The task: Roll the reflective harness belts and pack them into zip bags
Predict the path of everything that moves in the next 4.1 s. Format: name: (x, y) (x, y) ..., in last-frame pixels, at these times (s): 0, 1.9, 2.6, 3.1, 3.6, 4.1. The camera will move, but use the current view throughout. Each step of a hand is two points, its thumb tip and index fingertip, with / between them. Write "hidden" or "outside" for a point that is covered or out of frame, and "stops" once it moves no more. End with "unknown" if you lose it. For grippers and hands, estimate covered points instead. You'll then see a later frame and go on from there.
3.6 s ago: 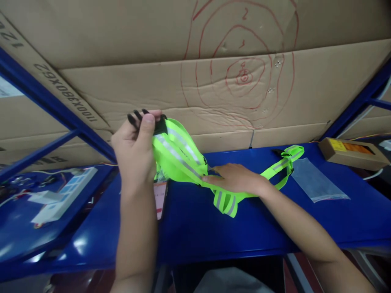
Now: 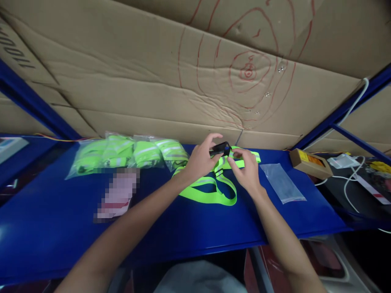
neon green reflective harness belt: (214, 177) (156, 147) (148, 149) (151, 149) (195, 169) (200, 163)
left hand: (221, 154)/(222, 138) (116, 94)/(102, 73) (107, 83)/(87, 76) unknown
right hand: (229, 158)/(232, 152) (220, 167)/(222, 154) (244, 165)/(234, 154) (226, 161)/(228, 155) (188, 181)/(195, 164) (198, 172)/(205, 170)

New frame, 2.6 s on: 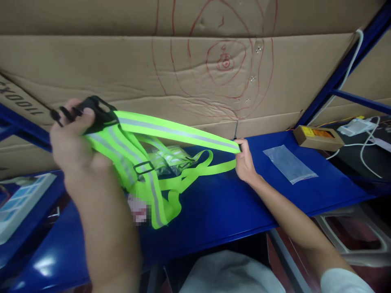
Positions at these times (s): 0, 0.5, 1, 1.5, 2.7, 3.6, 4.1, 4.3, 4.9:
neon green reflective harness belt: (145, 160) (153, 158) (192, 169) (197, 162) (188, 160) (187, 178) (181, 176) (183, 180) (151, 139)
right hand: (238, 154)/(230, 145) (225, 155)/(226, 148) (189, 181)/(193, 163) (197, 171)/(205, 167) (204, 177)/(213, 176) (192, 143)/(193, 111) (178, 135)/(175, 102) (179, 135)/(178, 101) (184, 176)/(161, 154)

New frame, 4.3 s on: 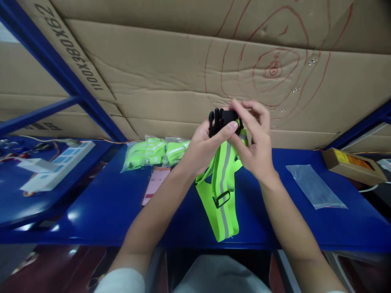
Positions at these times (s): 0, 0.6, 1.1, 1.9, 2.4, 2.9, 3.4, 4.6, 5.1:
neon green reflective harness belt: (222, 175) (211, 131) (219, 147) (248, 163) (227, 176) (249, 150) (260, 161) (244, 162) (246, 154)
left hand: (243, 120)/(246, 111) outside outside (264, 59)/(242, 64) (226, 96)/(221, 96) (262, 114)/(259, 94) (248, 136)/(236, 132) (227, 122)/(246, 112) (260, 137)/(271, 119)
right hand: (226, 132)/(234, 100) (228, 172)/(205, 146) (253, 192)/(229, 170) (248, 163)/(260, 114) (223, 150)/(223, 110) (279, 115)/(273, 98) (296, 113)/(276, 105) (273, 127)/(263, 107) (264, 144)/(243, 121)

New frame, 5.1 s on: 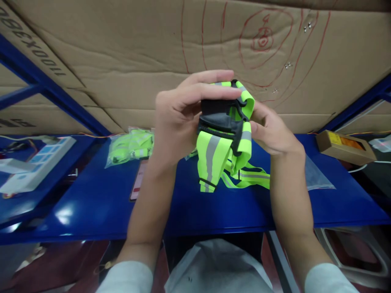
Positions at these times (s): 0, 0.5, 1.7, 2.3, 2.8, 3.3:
neon green reflective harness belt: (223, 140) (219, 136) (202, 148) (212, 144) (232, 137) (245, 135)
left hand: (235, 119)/(247, 93) (217, 98)/(219, 84) (184, 113)/(195, 100) (200, 102)/(206, 89) (242, 117)/(232, 68) unknown
right hand: (243, 126)/(223, 102) (238, 146)/(212, 101) (196, 145)/(184, 127) (216, 119)/(222, 75) (244, 108)/(239, 86) (247, 101)/(246, 84)

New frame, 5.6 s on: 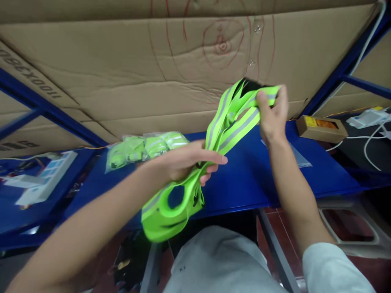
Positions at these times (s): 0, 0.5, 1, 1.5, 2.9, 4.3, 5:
neon green reflective harness belt: (211, 146) (211, 173) (207, 187) (205, 190) (207, 189) (211, 192) (211, 180)
left hand: (229, 161)/(218, 162) (221, 171)/(213, 152) (233, 160)/(224, 143) (234, 163)/(233, 152) (231, 168)/(227, 156) (227, 164)/(225, 158) (226, 174)/(220, 162)
right hand: (258, 93)/(261, 97) (233, 136)/(238, 135) (233, 142)/(232, 137) (233, 148)/(229, 141) (225, 148)/(228, 145) (224, 148)/(223, 142) (228, 146)/(224, 139)

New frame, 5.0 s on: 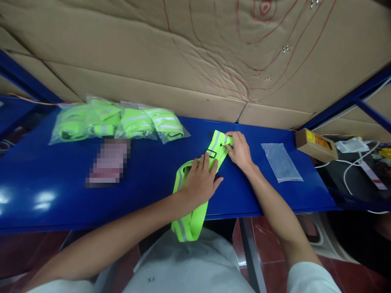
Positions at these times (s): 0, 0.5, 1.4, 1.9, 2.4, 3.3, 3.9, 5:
neon green reflective harness belt: (202, 179) (212, 174) (211, 182) (213, 181) (211, 185) (212, 180) (212, 185) (208, 172)
left hand: (220, 177)/(216, 161) (209, 198)/(207, 174) (222, 170)/(212, 167) (232, 191)/(233, 169) (228, 193)/(229, 173) (228, 194)/(228, 172) (232, 203)/(233, 178) (230, 193)/(232, 191)
right hand: (229, 145)/(225, 136) (232, 145)/(227, 136) (232, 145)/(227, 137) (232, 144)/(227, 137) (224, 150)/(219, 149) (219, 157)/(221, 147) (217, 156)/(216, 153) (211, 159)/(209, 147)

